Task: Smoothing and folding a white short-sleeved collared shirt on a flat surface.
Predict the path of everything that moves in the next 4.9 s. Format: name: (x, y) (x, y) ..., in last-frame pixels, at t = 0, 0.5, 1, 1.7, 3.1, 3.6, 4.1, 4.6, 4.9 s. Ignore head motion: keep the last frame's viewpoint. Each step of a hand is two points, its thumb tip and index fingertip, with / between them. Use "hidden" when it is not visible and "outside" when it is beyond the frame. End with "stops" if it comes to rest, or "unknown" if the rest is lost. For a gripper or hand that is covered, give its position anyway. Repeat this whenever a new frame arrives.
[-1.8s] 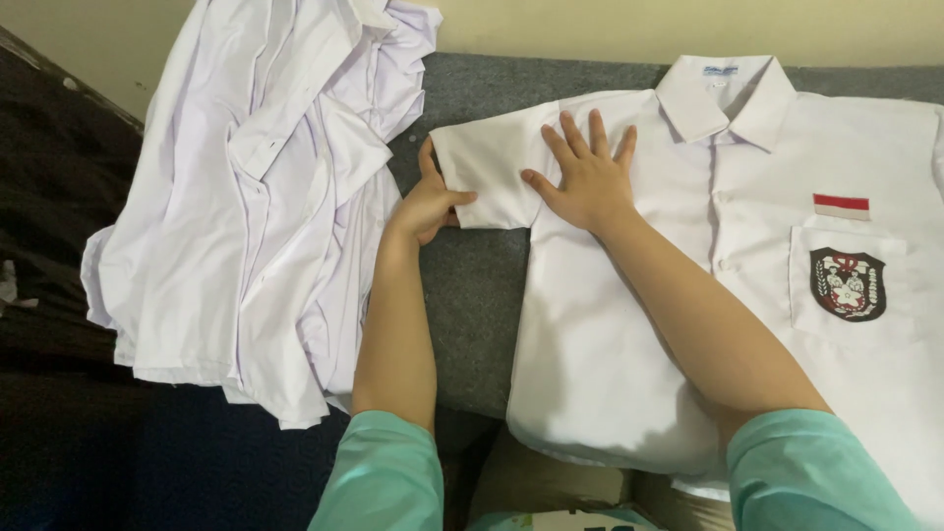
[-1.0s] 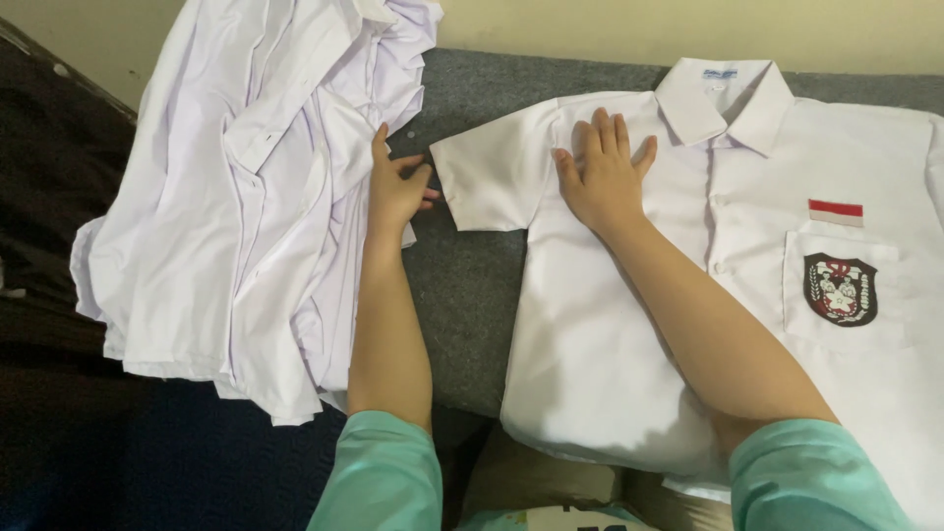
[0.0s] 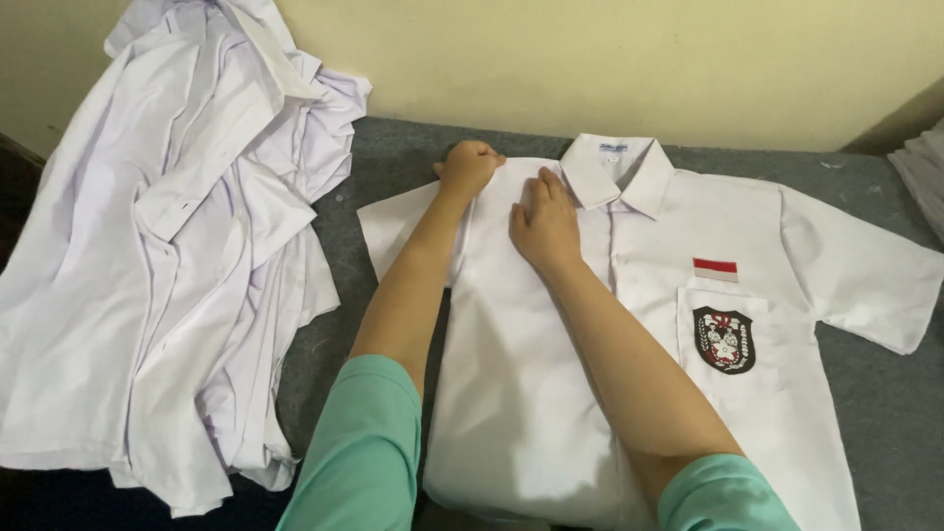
white short-sleeved shirt with pocket badge: (622, 332) (615, 326) (617, 327) (613, 329) (618, 355) (590, 336) (586, 332) (578, 324) (581, 326)
left hand: (501, 156)/(502, 160) (545, 159)/(549, 162) (560, 167)/(551, 165) (519, 183)/(525, 171) (533, 304)/(510, 255) (834, 286)/(792, 228) (830, 255)/(804, 211) (754, 184)/(757, 187) (778, 184)/(776, 185)
right hand: (517, 209)/(531, 184) (538, 180)/(526, 179) (544, 182)/(534, 177) (546, 185)/(537, 178) (714, 220)/(718, 202) (884, 254)/(922, 278) (934, 238)/(940, 243) (912, 253)/(916, 246) (933, 251)/(931, 247)

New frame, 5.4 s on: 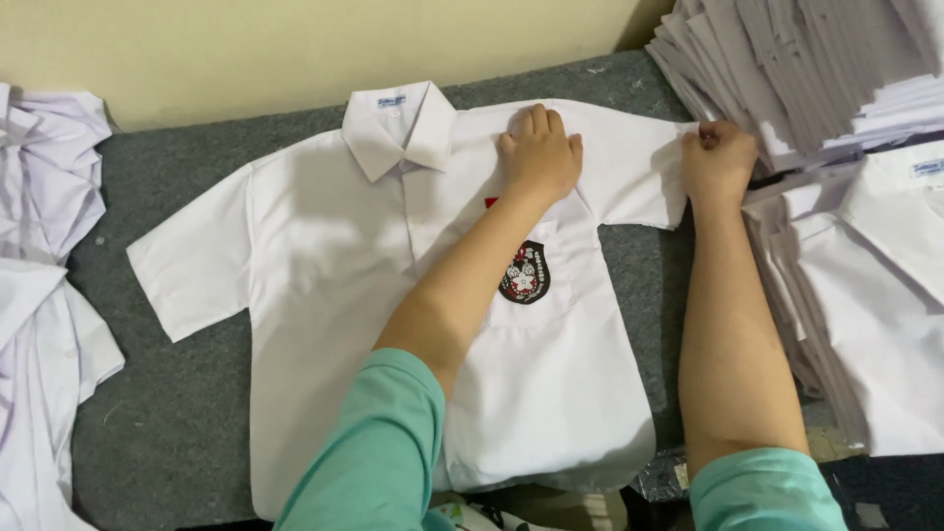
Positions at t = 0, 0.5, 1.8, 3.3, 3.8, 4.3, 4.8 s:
white short-sleeved shirt with pocket badge: (425, 292) (423, 293) (427, 296) (429, 298) (442, 301) (435, 306) (376, 328)
left hand: (575, 135)/(552, 117) (561, 119)/(554, 112) (581, 122)/(582, 116) (221, 241)/(195, 224) (175, 261)/(132, 232) (135, 231)/(123, 245) (17, 363)/outside
right hand: (692, 138)/(700, 131) (709, 131)/(708, 125) (616, 145)/(623, 126) (625, 137)/(645, 124) (591, 324)/(596, 293) (624, 428)/(647, 434) (612, 449)/(639, 455)

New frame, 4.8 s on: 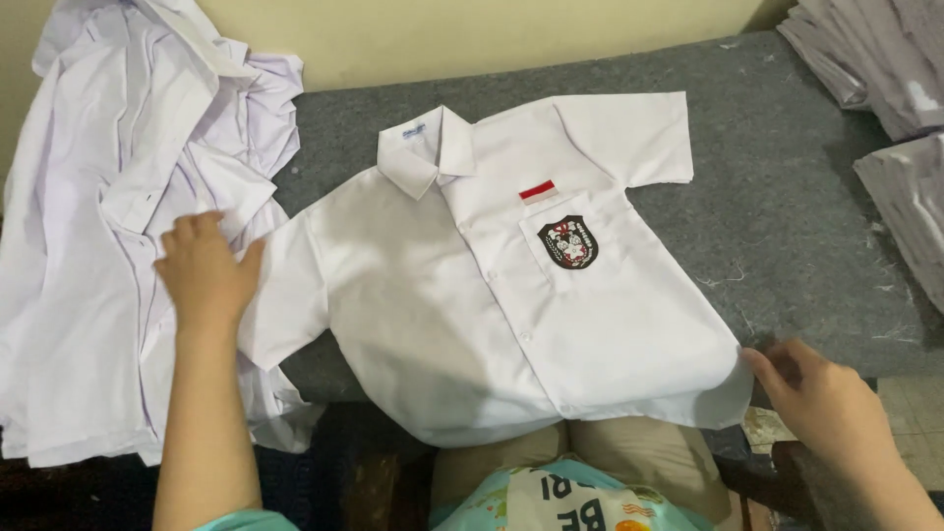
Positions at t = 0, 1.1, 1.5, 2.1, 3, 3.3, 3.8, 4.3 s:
white short-sleeved shirt with pocket badge: (494, 273) (564, 225) (554, 160) (534, 184) (543, 250) (537, 250) (538, 339) (544, 168)
left hand: (260, 240)/(219, 218) (398, 9)/(394, 10) (370, 147)/(337, 131) (317, 273)/(309, 291) (318, 408)/(338, 352) (324, 398)/(349, 364) (251, 496)/(286, 482) (268, 98)/(251, 85)
right hand: (747, 361)/(769, 375) (780, 96)/(785, 88) (671, 188)/(675, 154) (823, 304)/(779, 272) (810, 367)/(786, 331) (818, 355)/(800, 327) unknown

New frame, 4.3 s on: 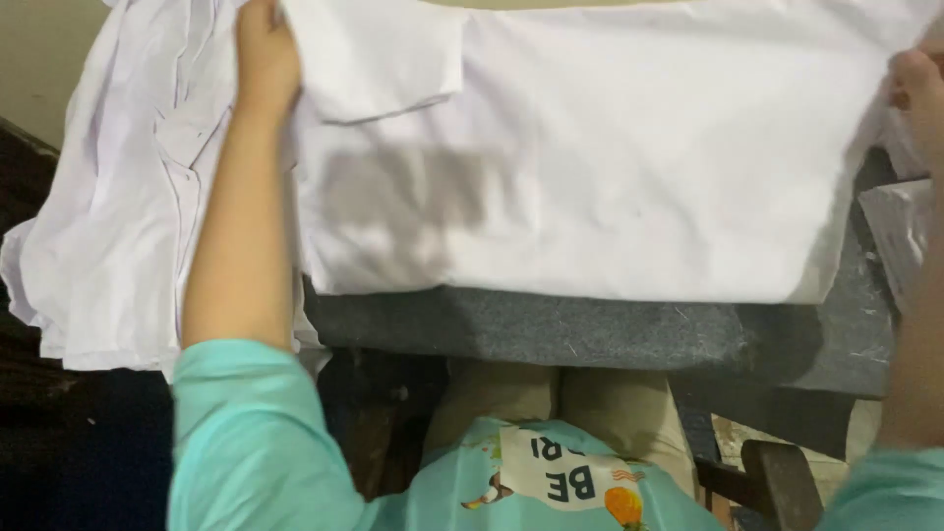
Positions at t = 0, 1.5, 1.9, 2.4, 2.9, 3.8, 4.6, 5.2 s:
white short-sleeved shirt with pocket badge: (575, 162) (548, 225) (551, 234) (551, 240) (576, 245) (583, 210) (562, 210) (564, 217)
left hand: (325, 58)/(310, 43) (356, 331)/(354, 329) (352, 348)/(344, 345) (413, 167)/(380, 160) (418, 60)/(382, 15) (414, 39)/(406, 28) (366, 258)/(352, 286) (367, 281)/(349, 278)
right hand: (901, 47)/(882, 47) (791, 334)/(805, 338) (786, 357)/(815, 333) (770, 211)/(779, 211) (727, 105)/(752, 103) (764, 73)/(776, 75) (766, 292)/(807, 314) (796, 308)/(820, 323)

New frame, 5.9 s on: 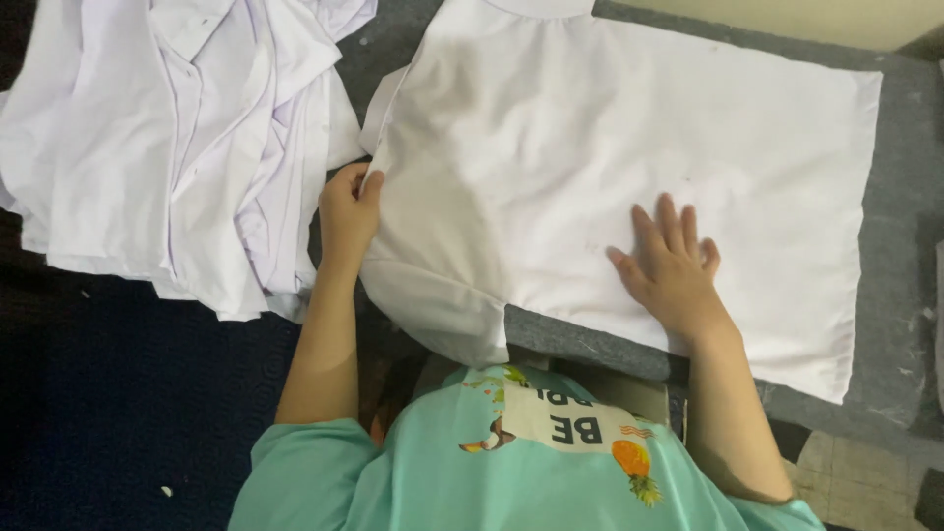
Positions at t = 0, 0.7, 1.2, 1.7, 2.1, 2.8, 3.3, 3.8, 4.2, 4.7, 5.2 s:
left hand: (378, 174)/(375, 171) (380, 179)/(371, 199) (385, 192)/(383, 197) (411, 208)/(395, 189) (410, 210)/(398, 191) (402, 196)/(389, 187) (464, 204)/(452, 184) (478, 216)/(460, 180) stops
right hand: (615, 254)/(634, 215) (816, 324)/(831, 331) (840, 293)/(863, 291) (464, 235)/(452, 223) (439, 208)/(440, 207) (488, 221)/(488, 219) (580, 131)/(574, 135) (542, 118)/(534, 115) (576, 121)/(576, 120) (698, 151)/(698, 148) (777, 145)/(774, 143)

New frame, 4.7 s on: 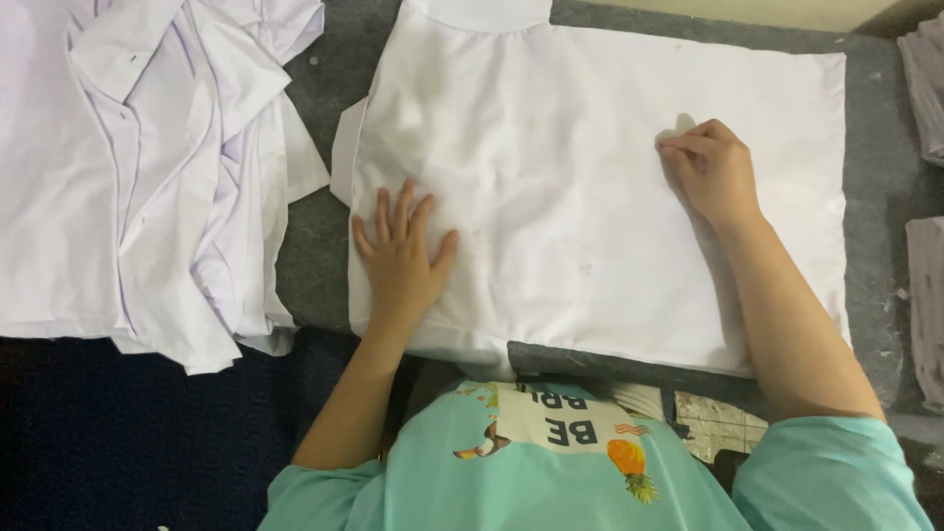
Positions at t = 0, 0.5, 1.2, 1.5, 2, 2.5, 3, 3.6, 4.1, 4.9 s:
left hand: (454, 236)/(432, 202) (454, 237)/(433, 203) (559, 193)/(546, 162) (554, 136)/(538, 96) (573, 86)/(549, 47) (478, 58)/(453, 20) (585, 158)/(581, 107) (446, 193)/(421, 141) (505, 264)/(501, 218) (356, 312)/(343, 311)
right hand: (668, 148)/(668, 144) (746, 136)/(743, 134) (714, 153)/(734, 138) (684, 147)/(690, 112) (650, 86)/(685, 41) (788, 73)/(817, 50) (610, 157)/(639, 113) (800, 203)/(840, 184) (640, 278)/(650, 232) (824, 359)/(846, 369)

